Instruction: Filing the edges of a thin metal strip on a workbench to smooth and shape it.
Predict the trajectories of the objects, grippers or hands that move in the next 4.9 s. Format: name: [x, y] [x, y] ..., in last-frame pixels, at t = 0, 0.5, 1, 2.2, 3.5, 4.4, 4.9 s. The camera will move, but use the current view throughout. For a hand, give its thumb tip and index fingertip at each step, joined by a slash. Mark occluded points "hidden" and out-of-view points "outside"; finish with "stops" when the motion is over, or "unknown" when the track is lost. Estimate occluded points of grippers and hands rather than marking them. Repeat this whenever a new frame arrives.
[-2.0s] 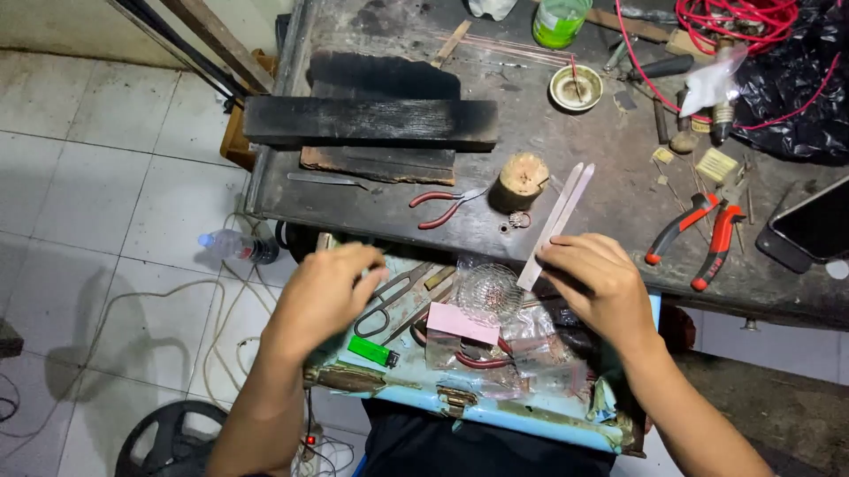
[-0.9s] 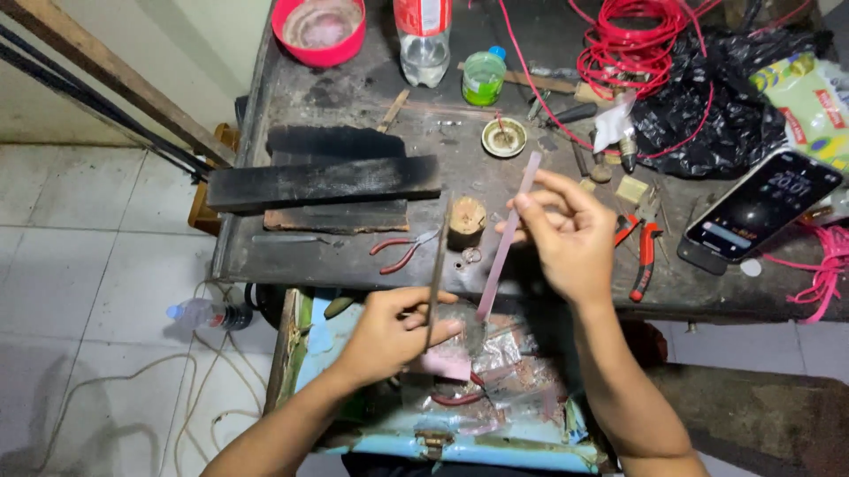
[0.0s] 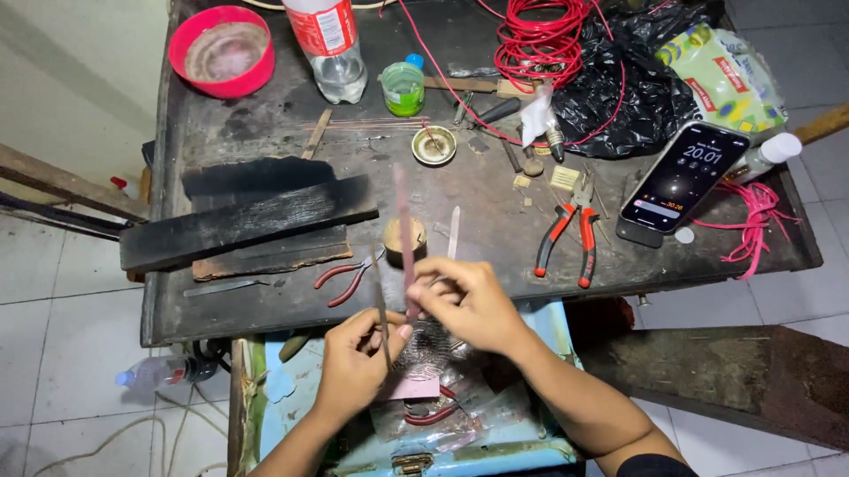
rusty metal scissors: [381, 311] [390, 319] [412, 327] [412, 325] [422, 323] stops
thin pinkish metal strip: [406, 241] [426, 162] [454, 167] [447, 180] stops
left hand: [408, 328]/[407, 328] [401, 357]/[401, 330] [422, 365]/[422, 345] [420, 358]/[422, 343] [422, 365]/[424, 347] [419, 365]/[426, 348] [415, 364]/[423, 341]
right hand: [410, 292]/[412, 291] [415, 234]/[410, 202] [434, 251]/[437, 232] [430, 261]/[434, 234] [438, 238]/[434, 238] stops

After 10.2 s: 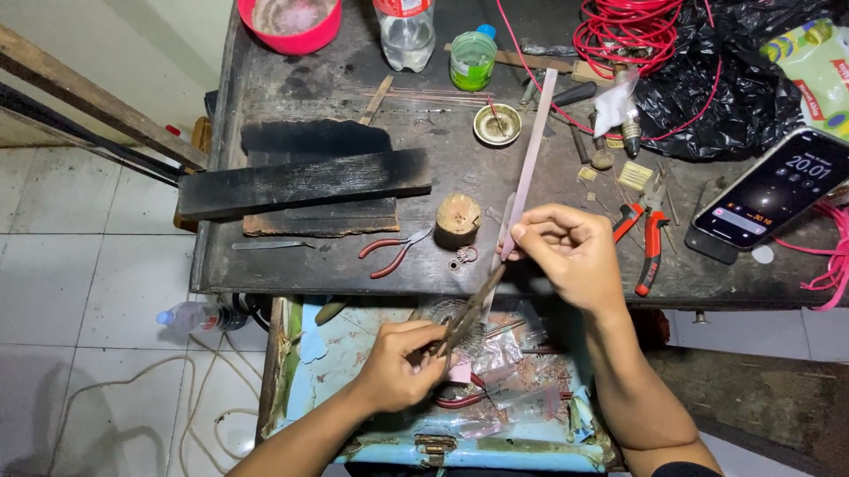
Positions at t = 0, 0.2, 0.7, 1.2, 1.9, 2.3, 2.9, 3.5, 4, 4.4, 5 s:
rusty metal scissors: [468, 314] [429, 306] [425, 303] [442, 304] [465, 311] stops
thin pinkish metal strip: [528, 164] [511, 189] [597, 181] [539, 160] [534, 159] [531, 157] [521, 158] stops
left hand: [453, 356]/[459, 352] [435, 341]/[443, 327] [433, 335]/[437, 322] [445, 336]/[445, 330] [453, 352]/[452, 349] [456, 352]/[450, 353] [451, 352]/[446, 361] [451, 353]/[451, 356] [452, 350]/[458, 345] [456, 354]/[457, 347] [458, 351]/[445, 360]
right hand: [514, 230]/[515, 229] [496, 266]/[496, 273] [525, 237]/[528, 249] [506, 226]/[519, 202] [514, 224]/[512, 219] [515, 224]/[511, 218] [506, 228]/[503, 222] [505, 229]/[502, 225] [504, 228]/[502, 229] [504, 232]/[504, 232] [503, 233]/[506, 235]

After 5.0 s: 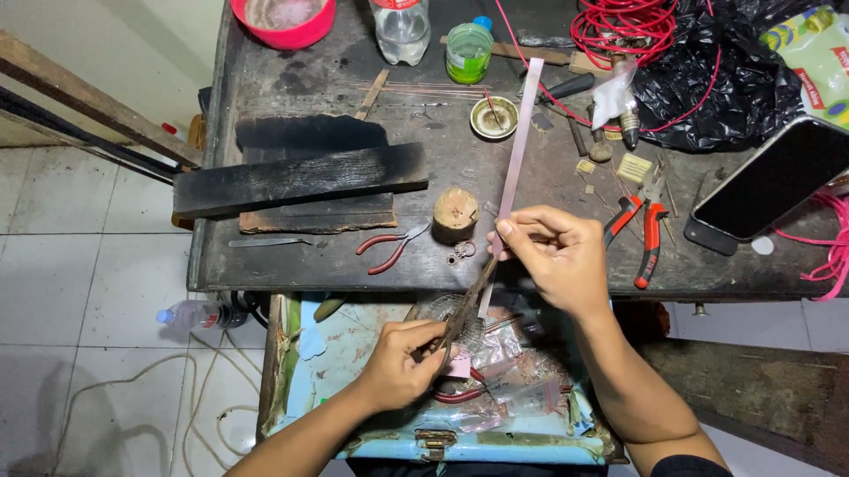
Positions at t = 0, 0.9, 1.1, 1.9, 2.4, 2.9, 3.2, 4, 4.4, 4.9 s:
rusty metal scissors: [463, 310] [463, 311] [463, 311] [459, 311] [459, 310] [452, 309] [430, 299] [433, 298] [440, 299] [440, 301]
thin pinkish metal strip: [516, 156] [511, 162] [511, 163] [508, 164] [506, 164] [536, 156] [537, 181] [594, 156] [532, 164] [511, 183]
left hand: [457, 346]/[444, 355] [452, 347]/[453, 350] [449, 348]/[458, 338] [450, 345]/[452, 345] [447, 344]/[453, 340] [446, 349]/[440, 355] [435, 336]/[441, 322] [437, 336]/[441, 323] stops
right hand: [500, 227]/[503, 229] [498, 233]/[496, 233] [499, 233]/[497, 233] [497, 233]/[495, 232] [496, 233]/[497, 231] [517, 225]/[515, 225] [522, 256]/[520, 259] [527, 237]/[542, 239] [519, 228]/[513, 217] [510, 231]/[509, 212]

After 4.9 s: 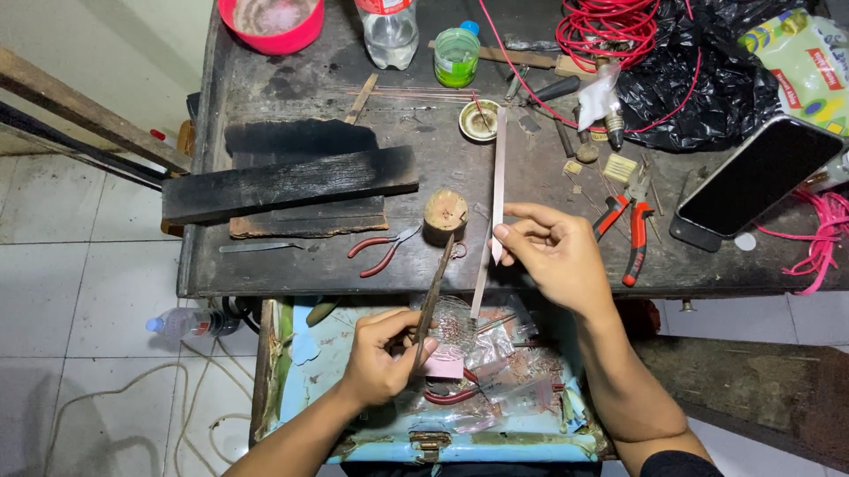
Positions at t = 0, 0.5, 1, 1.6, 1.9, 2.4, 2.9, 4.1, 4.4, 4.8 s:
rusty metal scissors: [431, 302] [427, 301] [431, 300] [399, 288] [373, 272] [361, 224] [428, 301] [474, 311] stops
thin pinkish metal strip: [499, 184] [518, 226] [521, 230] [563, 269] [519, 294] [526, 279] [581, 256] [592, 266] [593, 268] [596, 272]
left hand: [434, 341]/[435, 327] [432, 340]/[435, 324] [434, 338]/[440, 323] [433, 331]/[425, 293] [416, 314]/[416, 291] [417, 280]/[412, 264] [446, 332]/[443, 325] [472, 348]/[473, 349] [474, 345]/[461, 358] [474, 346]/[473, 346]
right hand: [498, 231]/[497, 212] [518, 264]/[520, 255] [529, 300]/[532, 281] [632, 275]/[636, 273] [592, 283]/[594, 288] [588, 277]/[586, 266] [501, 252]/[502, 249] [522, 252]/[521, 253] stops

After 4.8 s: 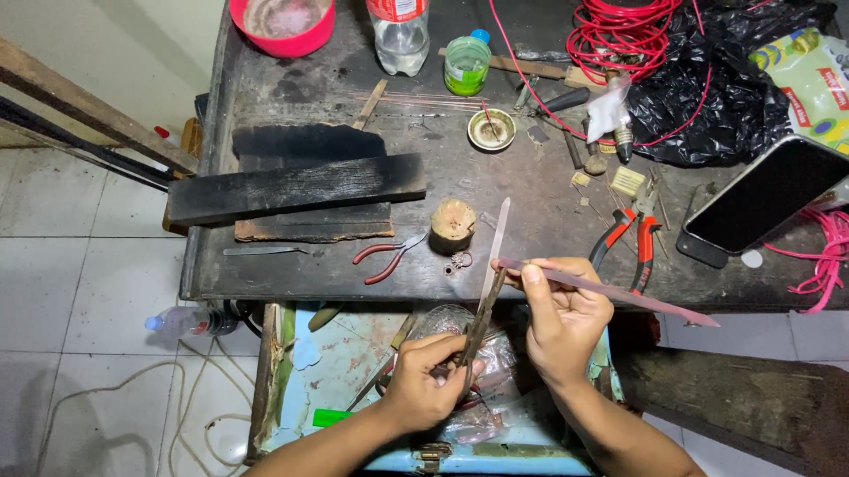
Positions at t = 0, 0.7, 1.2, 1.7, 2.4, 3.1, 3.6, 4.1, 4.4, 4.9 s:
rusty metal scissors: [480, 325] [480, 326] [479, 329] [478, 333] [440, 321] [404, 283] [409, 282] [427, 295] [435, 298] [412, 286]
thin pinkish metal strip: [608, 293] [611, 306] [614, 312] [627, 332] [619, 330] [520, 275] stops
thin pinkish metal strip: [495, 253] [495, 253] [495, 253] [495, 253] [495, 253] [495, 253] [495, 271] [504, 291] [484, 283] [463, 247]
left hand: [479, 361]/[478, 360] [481, 361]/[474, 368] [481, 365]/[487, 350] [482, 371]/[489, 360] [444, 369]/[462, 359] [415, 337]/[433, 328] [421, 336]/[437, 328] [455, 344]/[456, 314] [461, 343]/[460, 325] [444, 331]/[441, 307]
right hand: [530, 269]/[533, 268] [529, 275]/[541, 277] [523, 278]/[538, 281] [528, 278]/[542, 283] [550, 336]/[554, 345] [528, 320]/[546, 282] [490, 322]/[477, 307] [530, 238]/[534, 216] [495, 252]/[501, 222] [458, 303]/[450, 285]

